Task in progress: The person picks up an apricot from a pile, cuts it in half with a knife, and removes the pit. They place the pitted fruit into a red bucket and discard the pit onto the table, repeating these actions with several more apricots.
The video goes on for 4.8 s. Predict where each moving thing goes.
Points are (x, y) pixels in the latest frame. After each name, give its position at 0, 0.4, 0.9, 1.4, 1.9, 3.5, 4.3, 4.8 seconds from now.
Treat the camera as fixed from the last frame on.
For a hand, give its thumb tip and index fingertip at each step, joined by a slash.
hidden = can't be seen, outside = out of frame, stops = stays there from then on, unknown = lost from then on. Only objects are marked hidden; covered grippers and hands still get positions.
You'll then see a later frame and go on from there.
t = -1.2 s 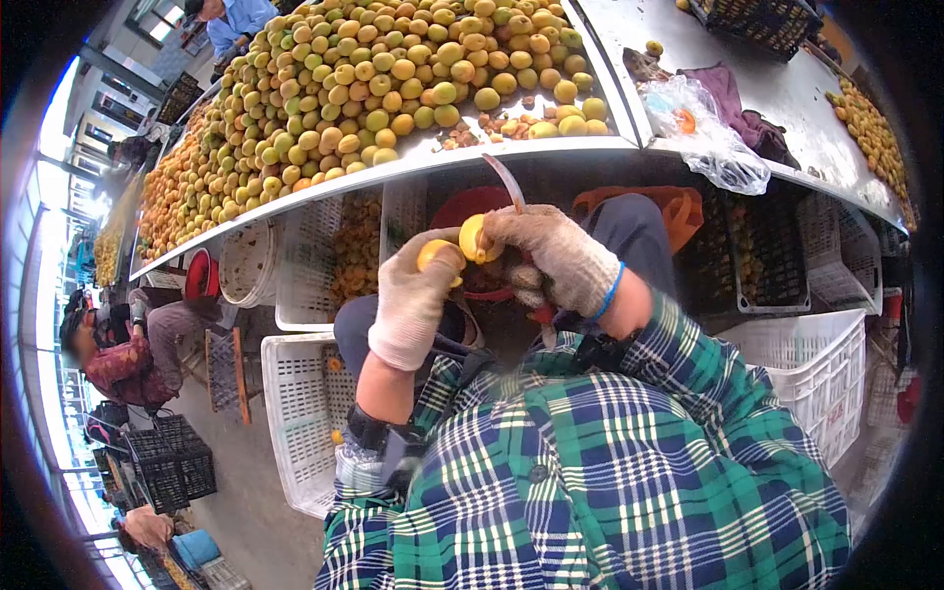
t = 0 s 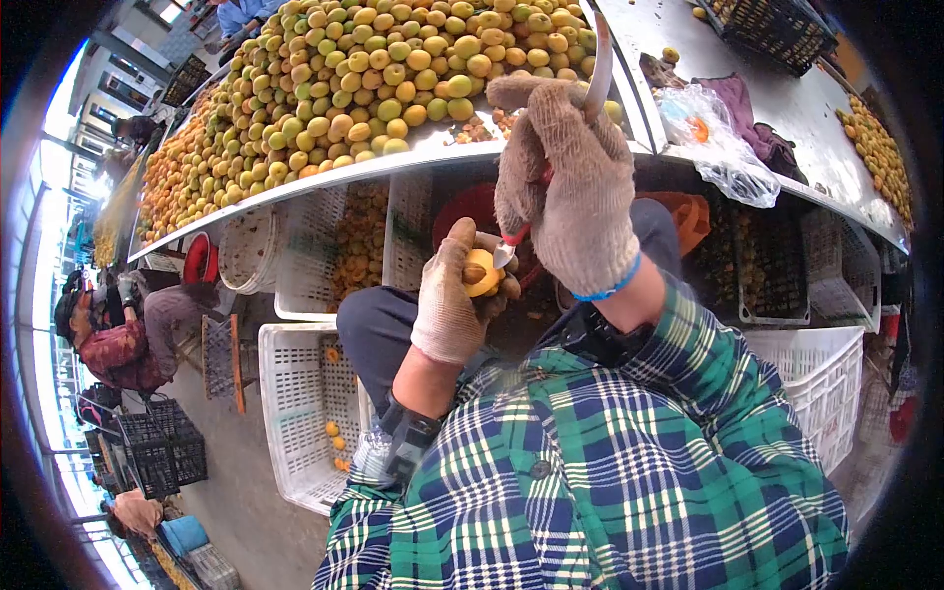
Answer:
red-handled knife with curved blade and scoop end: (561, 155) (537, 164) (530, 195) (564, 175) (554, 192) (527, 195) (576, 160) (499, 187)
split yellow-orange apricot: (481, 273) (501, 292) (500, 311) (505, 263) (469, 226) hidden hidden hidden
yellow-green apricot: hidden hidden hidden hidden hidden hidden (510, 188) (475, 211)
left hand: (455, 222)/(494, 245) (493, 248)/(517, 255) (529, 287)/(507, 259) (474, 229)/(518, 225) (452, 205)/(457, 206) (417, 141)/(388, 132) (471, 168)/(516, 163) (434, 178)/(487, 185)
right hand: (553, 91)/(501, 97) (504, 138)/(476, 153) (535, 132)/(503, 165) (591, 112)/(559, 131) (576, 134)/(565, 150) (524, 215)/(518, 212) (570, 189)/(559, 168) (510, 236)/(518, 158)

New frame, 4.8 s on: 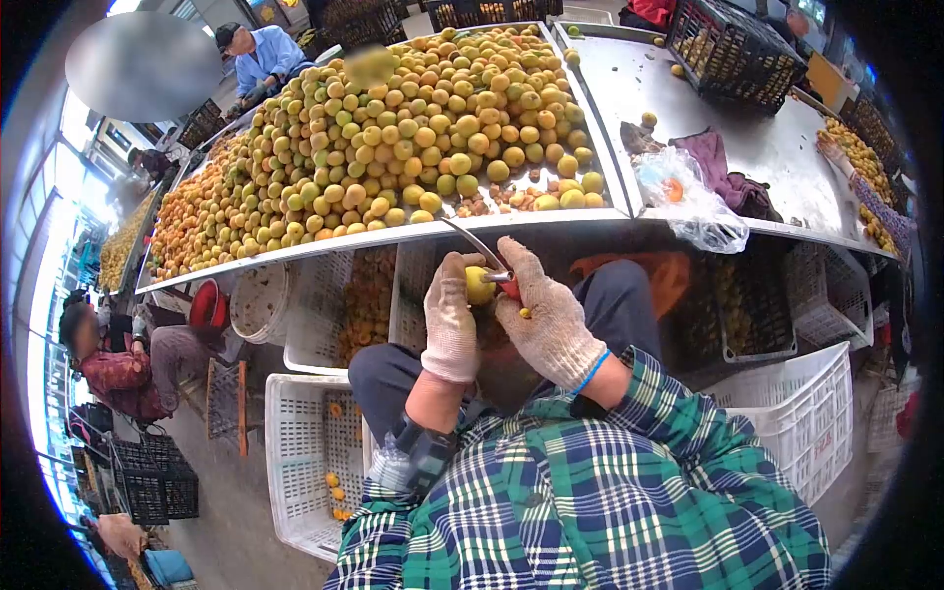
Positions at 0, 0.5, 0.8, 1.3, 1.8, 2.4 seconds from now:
red-handled knife with curved blade and scoop end: (494, 265) (479, 288) (472, 294) (460, 308) (461, 303) (464, 294)
yellow-green apricot: (476, 285) (467, 299) (456, 310) (431, 294) (435, 291) (443, 276)
left hand: (446, 260)/(485, 263) (439, 274)/(465, 284) (432, 269)/(464, 289) (390, 275)/(432, 271) (391, 273)/(437, 266) (415, 266)/(449, 268)
right hand: (503, 303)/(509, 243) (491, 322)/(493, 269) (477, 326)/(467, 299) (459, 329)/(479, 275) (456, 325)/(473, 278) (464, 320)/(478, 271)

